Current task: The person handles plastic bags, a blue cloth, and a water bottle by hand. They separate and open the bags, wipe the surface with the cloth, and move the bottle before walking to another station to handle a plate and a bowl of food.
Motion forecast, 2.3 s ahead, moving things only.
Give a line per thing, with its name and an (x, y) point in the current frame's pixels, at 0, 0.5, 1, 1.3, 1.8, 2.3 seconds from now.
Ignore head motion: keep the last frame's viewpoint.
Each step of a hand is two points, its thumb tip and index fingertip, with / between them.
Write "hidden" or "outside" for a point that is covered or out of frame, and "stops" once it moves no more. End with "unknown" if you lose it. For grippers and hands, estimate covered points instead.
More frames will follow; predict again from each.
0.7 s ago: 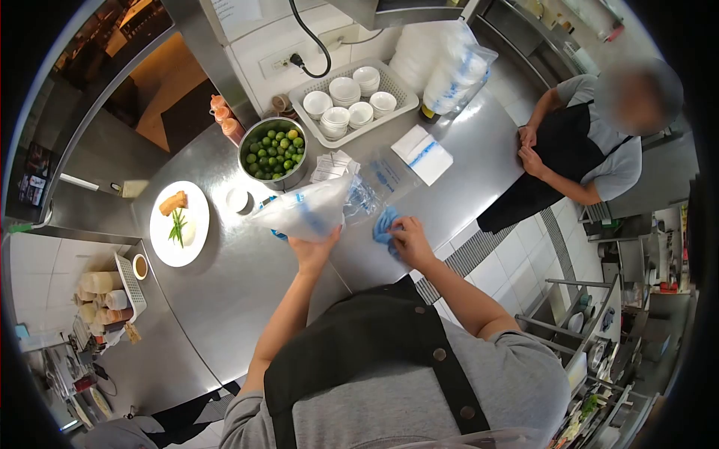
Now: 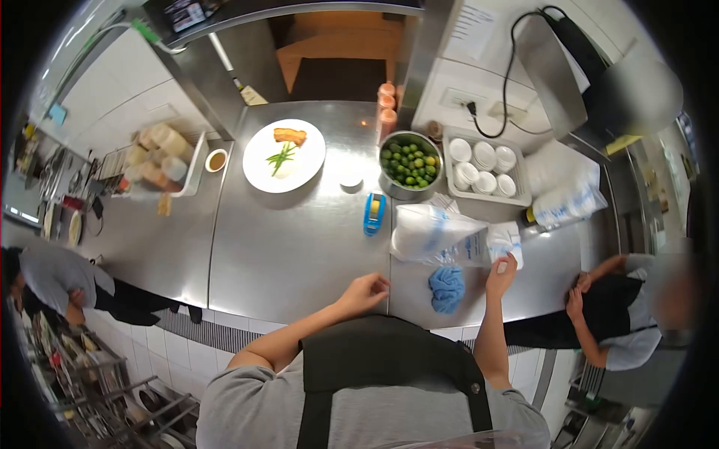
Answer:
thin clear plastic bag: (504, 244) (497, 248) (452, 331) (438, 336) (436, 330) (445, 332)
left hand: (388, 295)/(388, 283) (446, 321)/(462, 298) (458, 322)/(453, 303) (439, 317)/(437, 309) (436, 327)/(439, 314) (422, 323)/(415, 319)
right hand: (498, 261)/(501, 258) (505, 260)/(509, 257) (484, 331)/(503, 303) (460, 323)/(467, 307) (459, 310)/(458, 308) (456, 317)/(459, 312)

